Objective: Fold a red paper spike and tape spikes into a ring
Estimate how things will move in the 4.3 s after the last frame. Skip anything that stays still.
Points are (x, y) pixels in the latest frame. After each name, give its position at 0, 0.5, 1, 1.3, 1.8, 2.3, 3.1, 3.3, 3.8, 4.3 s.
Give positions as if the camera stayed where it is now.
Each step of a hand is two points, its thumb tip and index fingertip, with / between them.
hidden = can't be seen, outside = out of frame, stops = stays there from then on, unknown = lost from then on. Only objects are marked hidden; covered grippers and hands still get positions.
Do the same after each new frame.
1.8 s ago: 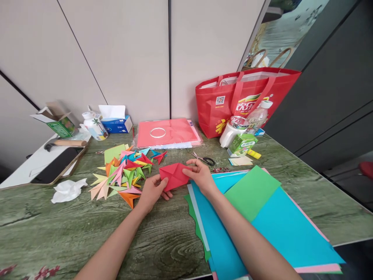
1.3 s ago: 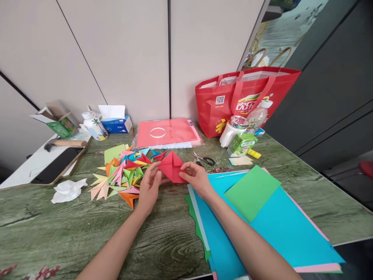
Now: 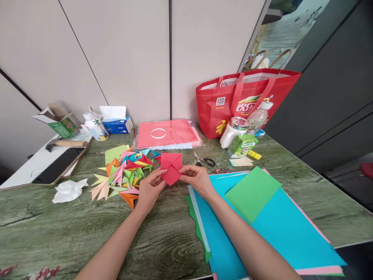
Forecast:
left hand: (169, 180)/(167, 171) (168, 179)/(166, 170) (172, 182)/(172, 172) (170, 180)/(168, 170) (168, 177)/(165, 169) (171, 180)/(163, 163) (168, 176)/(162, 166) (169, 178)/(167, 175) (170, 177)/(166, 171) (172, 179)/(169, 180)
right hand: (178, 178)/(180, 172) (182, 172)/(179, 168) (183, 170)/(182, 167) (180, 178)/(177, 169) (176, 175)/(179, 176) (175, 178)/(175, 173) stops

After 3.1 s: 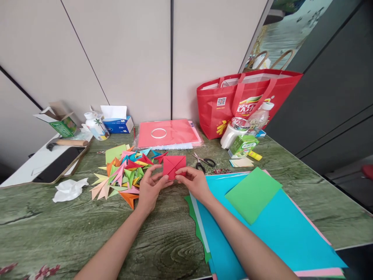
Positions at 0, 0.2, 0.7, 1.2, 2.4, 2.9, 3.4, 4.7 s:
left hand: (168, 177)/(162, 166) (169, 178)/(167, 175) (170, 178)/(166, 172) (173, 179)/(169, 181) (175, 184)/(170, 181) (173, 181)/(163, 169) (174, 182)/(173, 174) (174, 184)/(174, 177)

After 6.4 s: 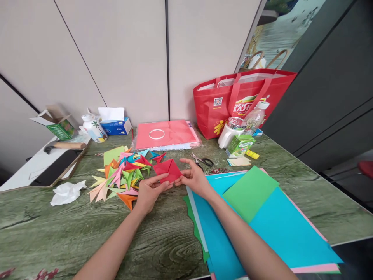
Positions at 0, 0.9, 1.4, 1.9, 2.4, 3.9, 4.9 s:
folded red paper: (167, 170) (171, 172) (177, 174) (178, 172) (172, 173) (171, 177) (170, 176)
left hand: (170, 183)/(168, 174) (170, 184)/(169, 175) (172, 180)/(169, 172) (173, 184)/(174, 182) (169, 179)/(169, 179) (167, 179)/(168, 172) (169, 182)/(169, 171)
right hand: (179, 179)/(179, 162) (174, 179)/(173, 177) (177, 175)/(178, 172) (178, 173)/(180, 170) (181, 170)/(180, 170) (177, 177)/(172, 171) (173, 179)/(172, 170)

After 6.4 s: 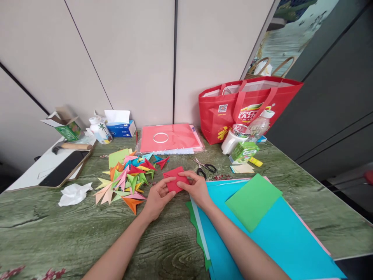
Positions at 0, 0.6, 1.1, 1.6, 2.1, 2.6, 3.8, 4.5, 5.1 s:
left hand: (177, 193)/(176, 179) (177, 192)/(177, 178) (176, 190)/(174, 175) (176, 191)/(174, 174) (173, 188)/(174, 178) (166, 182)/(164, 168) (169, 184)/(169, 176) (173, 188)/(175, 180) (173, 187)/(172, 178)
right hand: (178, 183)/(178, 175) (177, 183)/(178, 174) (176, 190)/(175, 173) (182, 188)/(177, 173) (180, 186)/(177, 179) (183, 187)/(181, 183) (175, 191)/(175, 189) (177, 189)/(178, 185) (180, 184)/(178, 180)

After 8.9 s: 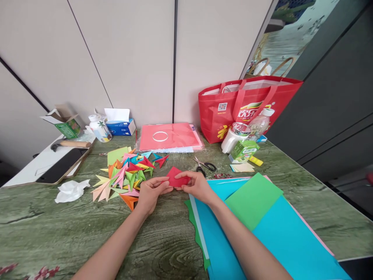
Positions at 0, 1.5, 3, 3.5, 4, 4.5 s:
folded red paper: (177, 177) (179, 179) (185, 178) (185, 178) (185, 177) (176, 187)
right hand: (181, 189)/(175, 179) (179, 188)/(177, 180) (183, 173)/(185, 169) (183, 174)/(185, 169) (184, 173)/(185, 169) (176, 179)/(175, 178)

